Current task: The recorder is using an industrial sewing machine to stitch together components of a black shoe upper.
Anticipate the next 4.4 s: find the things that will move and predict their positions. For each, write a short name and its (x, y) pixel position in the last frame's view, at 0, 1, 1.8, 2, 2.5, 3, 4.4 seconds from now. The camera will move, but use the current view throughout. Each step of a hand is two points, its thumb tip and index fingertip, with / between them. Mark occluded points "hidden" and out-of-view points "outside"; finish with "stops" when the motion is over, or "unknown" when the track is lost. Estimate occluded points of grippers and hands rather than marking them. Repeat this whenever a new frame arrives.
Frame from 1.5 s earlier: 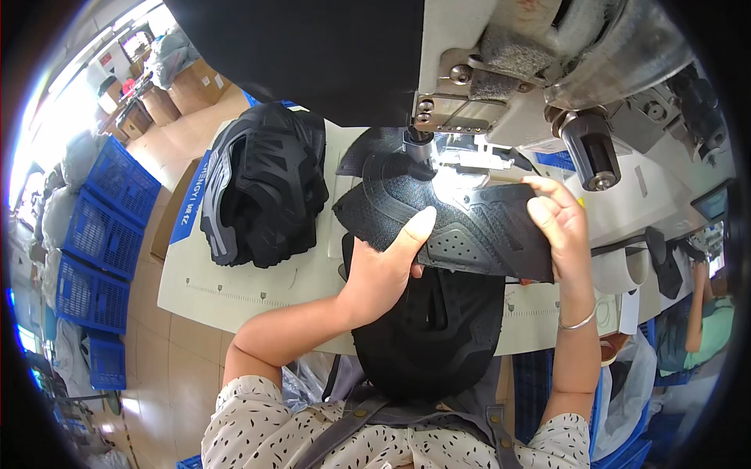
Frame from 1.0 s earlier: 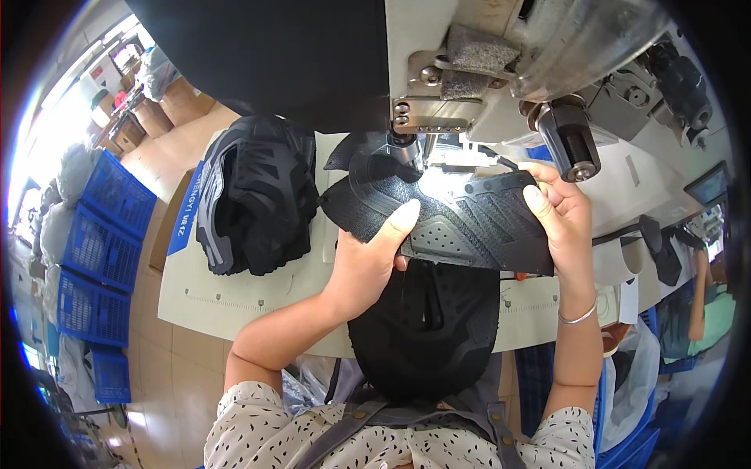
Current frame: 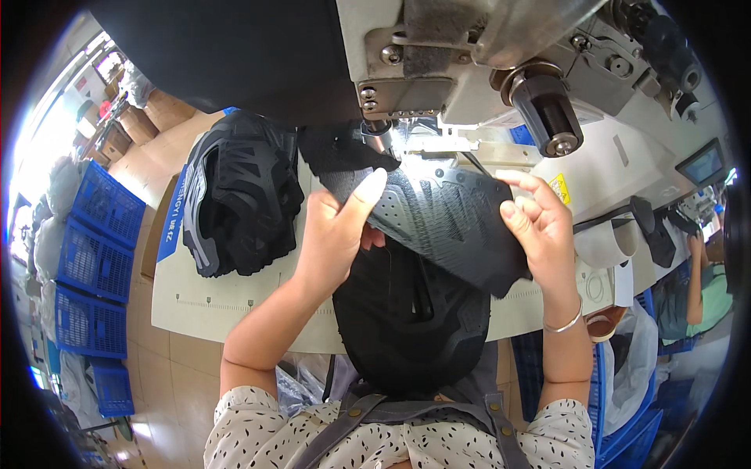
black shoe upper: (420, 208) (419, 209) (380, 155) (281, 151) (241, 185) stops
black shoe upper: (411, 311) (411, 311) (411, 311) (411, 311) (411, 311) (411, 311) (422, 295)
left hand: (378, 179)/(389, 192) (346, 221)/(353, 222) (326, 124)/(332, 118) (264, 112)/(259, 91) (190, 192)/(165, 177) (381, 290)/(349, 217) (368, 298)/(381, 282)
right hand: (508, 201)/(504, 172) (512, 240)/(507, 222) (500, 162)/(491, 155) (481, 132)/(474, 122) (472, 236)/(479, 219) (483, 222)/(490, 208) (494, 251)/(481, 229)

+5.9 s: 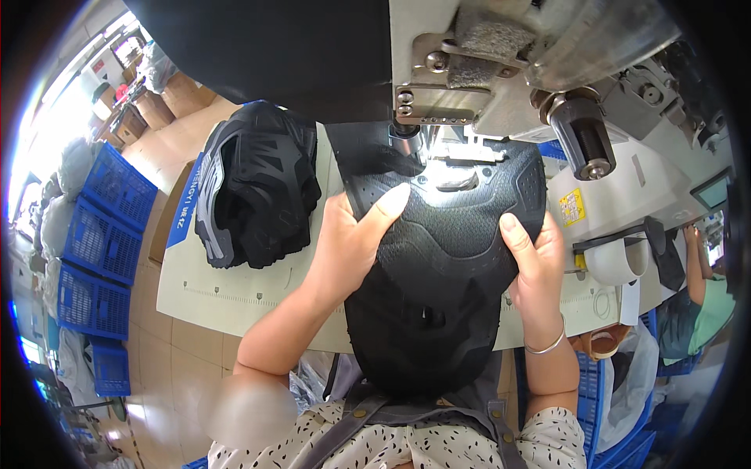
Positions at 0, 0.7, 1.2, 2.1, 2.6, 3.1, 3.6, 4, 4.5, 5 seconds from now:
black shoe upper: (444, 211) (441, 208) (435, 206) (442, 207) (441, 205) (435, 215) (424, 228) (438, 221) (429, 182) (304, 144)
left hand: (399, 191)/(414, 199) (395, 204)/(406, 205) (436, 240)/(442, 251) (420, 206)/(418, 215) (409, 194)/(412, 207) (409, 201)/(417, 225) (359, 250)/(376, 248) (361, 229)/(364, 224) (356, 168)/(337, 167) (294, 118)/(295, 120)
right hand: (507, 218)/(502, 200) (473, 225)/(464, 218) (434, 277)/(427, 281) (532, 184)/(524, 159) (529, 189)/(523, 164) (524, 225)/(518, 199) (511, 267)/(526, 229) (525, 258)/(523, 237) (526, 200)/(520, 186) (497, 129)/(487, 124)

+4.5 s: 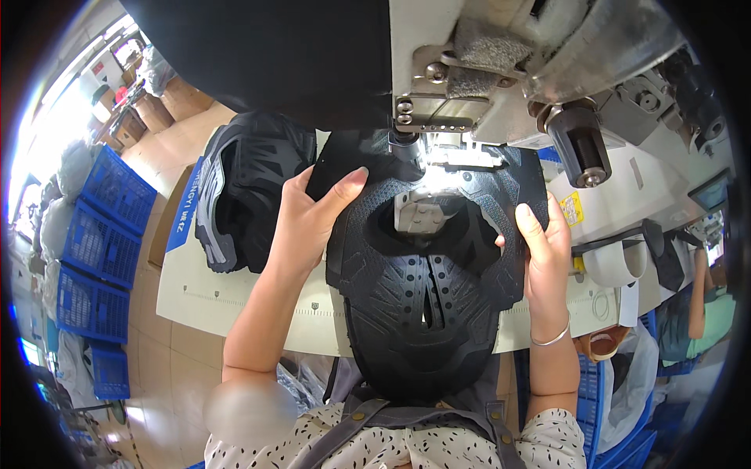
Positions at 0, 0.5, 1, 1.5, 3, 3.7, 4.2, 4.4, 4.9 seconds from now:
black shoe upper: (428, 188) (304, 149) (250, 189) (259, 184) stops
black shoe upper: (422, 305) (422, 305) (422, 305) (422, 305) (416, 297) (434, 266) (437, 251) (438, 249) (438, 225)
left hand: (356, 174)/(337, 172) (294, 124)/(295, 125) (200, 206)/(201, 209) (313, 252)/(298, 209) (409, 350)/(428, 313) (409, 303)/(433, 274) (417, 274)/(445, 243) (412, 266)/(437, 250) (407, 235)/(412, 228)
right hand: (524, 204)/(518, 191) (495, 133)/(486, 129) (492, 239)/(496, 215) (488, 245)/(491, 227) (470, 315)/(509, 267) (510, 291)/(500, 255) (510, 267)/(512, 223) (514, 265)/(509, 227) (515, 236)/(507, 215)

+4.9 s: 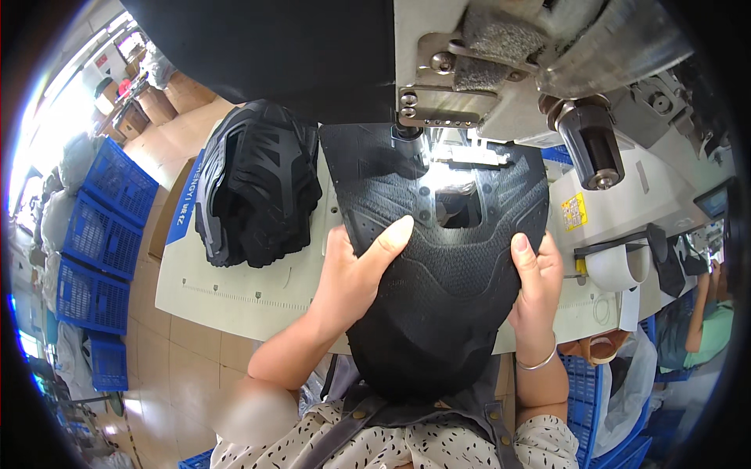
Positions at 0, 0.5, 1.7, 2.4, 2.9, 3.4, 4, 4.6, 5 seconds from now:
black shoe upper: (440, 223) (447, 205) (437, 208) (433, 209) (440, 207) (439, 204) (437, 212) (429, 229) (436, 220)
left hand: (408, 232)/(414, 226) (398, 163)/(407, 163) (414, 240)/(421, 235) (420, 206)/(428, 211) (418, 201)/(422, 207) (412, 196)/(417, 202) (407, 190)/(416, 206) (378, 249)/(386, 251) (365, 239)/(370, 240)
right hand: (519, 236)/(511, 215) (512, 190)/(504, 180) (456, 260)/(445, 263) (527, 201)/(520, 178) (530, 189)/(523, 167) (529, 189)/(523, 167) (524, 216)/(524, 185) (498, 273)/(499, 233) (534, 249)/(532, 229)

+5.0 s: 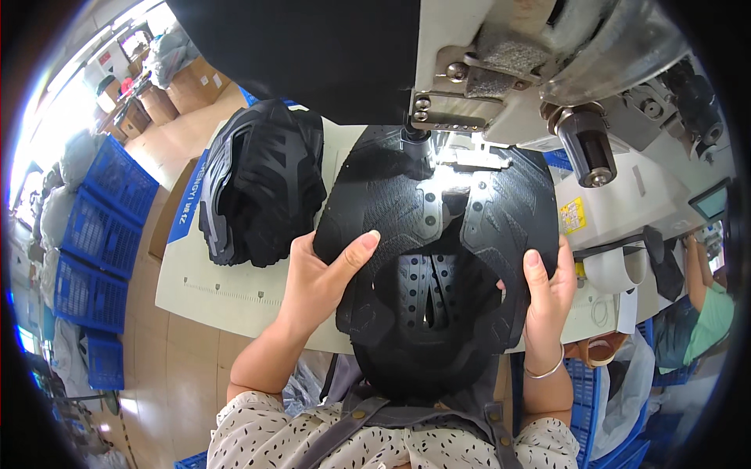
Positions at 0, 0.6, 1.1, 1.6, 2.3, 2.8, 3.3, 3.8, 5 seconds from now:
black shoe upper: (440, 220) (435, 187) (248, 134) (260, 176) stops
black shoe upper: (427, 317) (427, 317) (427, 317) (427, 317) (427, 317) (422, 294) (427, 298) (434, 267) (448, 231)
left hand: (372, 238)/(375, 239) (372, 180)/(374, 186) (227, 164)/(227, 154) (206, 197)/(195, 191) (395, 303)/(359, 234) (383, 280)/(352, 228) (399, 297)/(435, 290) (397, 252)/(427, 239) (411, 251)/(414, 268)
right hand: (534, 249)/(532, 231) (529, 198)/(524, 182) (499, 168)/(494, 152) (488, 257)/(500, 230) (465, 310)/(486, 259) (475, 299)/(497, 254) (524, 287)/(534, 259) (529, 266)/(508, 243) (518, 259)/(515, 230)

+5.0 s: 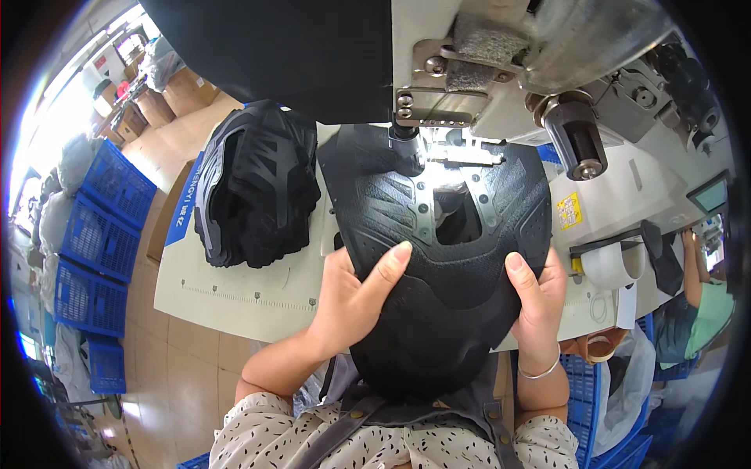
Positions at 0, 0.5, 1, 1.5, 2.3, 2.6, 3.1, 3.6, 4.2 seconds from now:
black shoe upper: (437, 229) (441, 203) (446, 201) (437, 206) (423, 210) (435, 210) (436, 207) (435, 211) (431, 213)
left hand: (403, 250)/(407, 267) (399, 179)/(411, 182) (394, 168)/(403, 161) (405, 225)/(412, 224) (414, 216)/(420, 212) (413, 207)/(414, 206) (409, 199)/(407, 194) (405, 188)/(409, 188) (409, 185)/(415, 172)
right hand: (512, 256)/(509, 227) (504, 202)/(498, 181) (487, 214)/(477, 200) (456, 246)/(448, 242) (521, 201)/(516, 188) (529, 190)/(525, 171) (525, 189)/(522, 162) (565, 208)/(568, 185) (726, 218)/(723, 208)

